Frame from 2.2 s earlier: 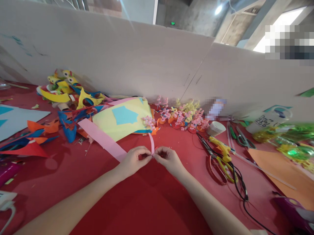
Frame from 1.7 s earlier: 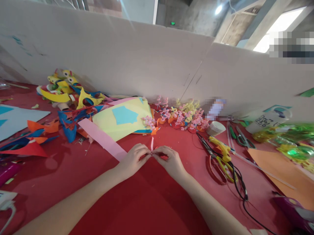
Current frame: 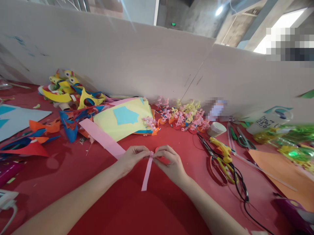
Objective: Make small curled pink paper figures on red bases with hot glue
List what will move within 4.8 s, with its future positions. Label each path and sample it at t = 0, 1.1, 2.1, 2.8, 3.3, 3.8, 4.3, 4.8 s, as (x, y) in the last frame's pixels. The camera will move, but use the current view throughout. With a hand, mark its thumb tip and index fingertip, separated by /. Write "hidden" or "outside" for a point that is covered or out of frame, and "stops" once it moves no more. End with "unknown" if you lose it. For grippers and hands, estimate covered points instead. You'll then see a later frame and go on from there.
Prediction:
narrow pink paper strip: (148, 170) (150, 173) (154, 145) (153, 145) (156, 145) (154, 147) (153, 156) (152, 158)
right hand: (155, 157)/(152, 158) (156, 158)/(153, 158) (154, 156)/(155, 155) (154, 156)/(156, 157) (155, 154)/(158, 154) (156, 155)/(153, 155) (154, 155)/(155, 158) (155, 154)/(158, 152)

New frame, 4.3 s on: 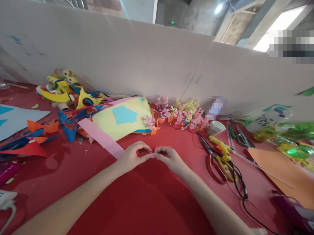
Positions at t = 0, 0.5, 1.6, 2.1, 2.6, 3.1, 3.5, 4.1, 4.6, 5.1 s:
narrow pink paper strip: (153, 155) (151, 157) (150, 146) (154, 146) (153, 146) (152, 150) (152, 155) (150, 161) (150, 153) (151, 150)
left hand: (153, 154)/(152, 153) (152, 154)/(152, 162) (151, 155)/(154, 156) (153, 156)/(152, 157) (151, 154)/(150, 156) (150, 155)/(151, 157) (151, 154)/(151, 157) (151, 155)/(152, 157) stops
right hand: (153, 155)/(154, 157) (154, 153)/(157, 151) (153, 154)/(155, 151) (154, 153)/(155, 155) (154, 153)/(157, 151) (155, 155)/(151, 155) (154, 155)/(154, 156) (154, 155)/(154, 153) (154, 155)/(153, 156) (154, 154)/(155, 153)

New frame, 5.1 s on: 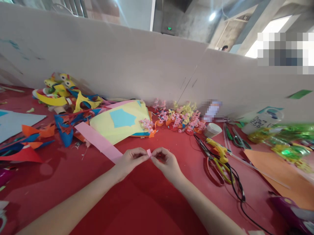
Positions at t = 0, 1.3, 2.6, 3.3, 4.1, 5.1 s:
narrow pink paper strip: (149, 153) (150, 154) (150, 160) (149, 154) stops

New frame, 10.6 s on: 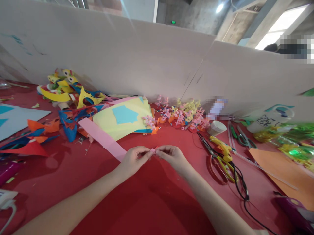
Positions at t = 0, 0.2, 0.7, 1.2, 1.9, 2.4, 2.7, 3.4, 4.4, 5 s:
left hand: (153, 152)/(154, 158) (154, 152)/(153, 160) (154, 153)/(153, 160) (152, 153)/(155, 150) (153, 154)/(152, 151) (153, 156)/(154, 153) stops

